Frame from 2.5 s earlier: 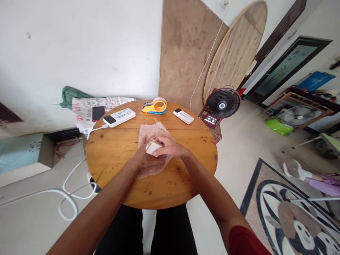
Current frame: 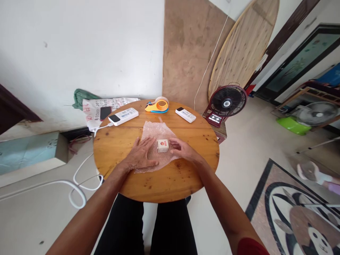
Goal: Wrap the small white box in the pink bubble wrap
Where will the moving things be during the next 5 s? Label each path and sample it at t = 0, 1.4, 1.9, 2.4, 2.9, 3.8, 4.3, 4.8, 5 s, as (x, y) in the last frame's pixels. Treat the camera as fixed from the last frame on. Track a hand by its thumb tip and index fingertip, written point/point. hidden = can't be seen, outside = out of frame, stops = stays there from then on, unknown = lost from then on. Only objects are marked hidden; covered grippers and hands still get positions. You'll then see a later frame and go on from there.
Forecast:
pink bubble wrap sheet: (158, 147) (158, 147) (158, 147) (158, 147) (161, 142) stops
left hand: (157, 162)/(156, 139) (161, 152)/(162, 134) (161, 152)/(162, 135) (150, 172)/(156, 162) (156, 156)/(158, 156) (163, 143)/(159, 145) (162, 143)/(158, 145) (161, 142)/(159, 140) (162, 142)/(159, 140)
right hand: (170, 152)/(168, 140) (173, 146)/(171, 137) (172, 145)/(170, 140) (173, 144)/(171, 139) (178, 149)/(171, 144) (170, 147)/(171, 148) (169, 145)/(172, 146) (169, 143)/(169, 142) (169, 144)/(169, 143)

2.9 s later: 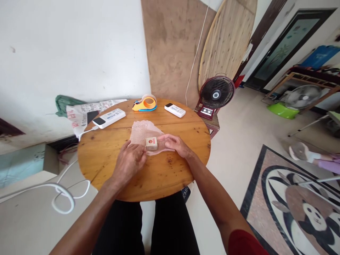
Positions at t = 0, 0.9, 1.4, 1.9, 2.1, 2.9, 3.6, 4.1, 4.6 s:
left hand: (144, 153)/(147, 153) (151, 140)/(147, 142) (150, 140)/(146, 142) (149, 139)/(148, 137) (150, 138)/(148, 137) (150, 138)/(148, 136) (145, 139)/(143, 134) (139, 141)/(134, 139) (139, 146)/(132, 152)
right hand: (165, 144)/(159, 139) (158, 143)/(160, 144) (158, 141)/(161, 142) (158, 139)/(158, 139) (158, 140)/(158, 140) (157, 139)/(156, 138) (154, 143)/(151, 144) stops

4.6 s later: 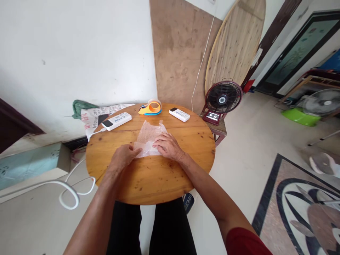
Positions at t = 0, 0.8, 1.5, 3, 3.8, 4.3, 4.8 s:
small white box: (153, 147) (154, 147) (156, 147) (160, 147) (158, 147) stops
pink bubble wrap sheet: (150, 141) (154, 141) (158, 139) (160, 140) (156, 138) stops
left hand: (141, 149)/(135, 154) (147, 147)/(144, 149) unknown
right hand: (157, 146)/(153, 147) (156, 147)/(154, 148) (157, 147)/(155, 148) (165, 148)/(166, 139) (158, 140)/(159, 134) (159, 142)/(156, 142) unknown

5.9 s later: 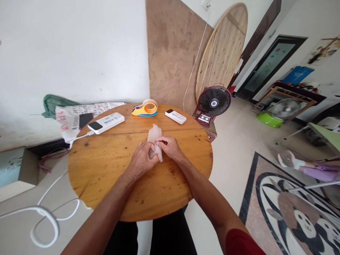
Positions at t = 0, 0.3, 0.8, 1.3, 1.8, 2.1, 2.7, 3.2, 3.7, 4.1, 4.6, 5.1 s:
pink bubble wrap sheet: (155, 143) (156, 143) (155, 144) (155, 143) (154, 142) (154, 141) (155, 145) (154, 155) (155, 157) (156, 151) stops
left hand: (154, 154)/(154, 151) (155, 154)/(157, 146) (155, 154)/(159, 147) (155, 154)/(159, 148) (155, 154)/(159, 147) (155, 154)/(159, 147) (154, 153)/(151, 144) (156, 157)/(153, 150) (150, 163)/(154, 148) (157, 151)/(154, 149) (156, 145)/(155, 140) (157, 149)/(156, 143)
right hand: (157, 143)/(155, 143) (157, 142)/(155, 145) (160, 140)/(158, 140) (155, 137)/(157, 136) (153, 135)/(155, 137) (153, 134)/(155, 135) (156, 143)/(157, 143) (157, 158)/(152, 152) (161, 161)/(152, 153) (159, 155)/(155, 149) (158, 141)/(154, 143) (156, 150)/(153, 146)

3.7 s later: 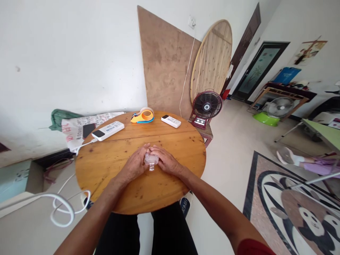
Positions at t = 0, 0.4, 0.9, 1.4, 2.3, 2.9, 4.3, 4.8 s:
pink bubble wrap sheet: (151, 158) (152, 152) (152, 149) (153, 151) stops
left hand: (147, 164)/(151, 150) (152, 152)/(151, 151) (152, 146)/(151, 143) stops
right hand: (157, 161)/(149, 154) (155, 155)/(151, 151) (154, 143)/(151, 146) (152, 152)/(150, 148) (152, 149)/(150, 150) stops

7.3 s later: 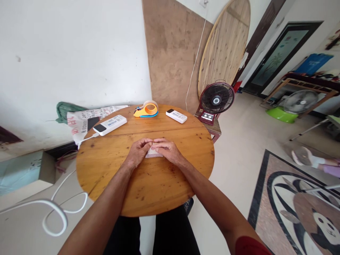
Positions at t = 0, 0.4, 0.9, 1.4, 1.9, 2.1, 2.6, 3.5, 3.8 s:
right hand: (154, 149)/(151, 148) (155, 150)/(151, 149) (156, 151)/(152, 149) (155, 152)/(151, 150) (163, 142)/(160, 142) (162, 142)/(160, 140) (160, 146)/(157, 140) (157, 148)/(155, 144) (158, 147)/(155, 146)

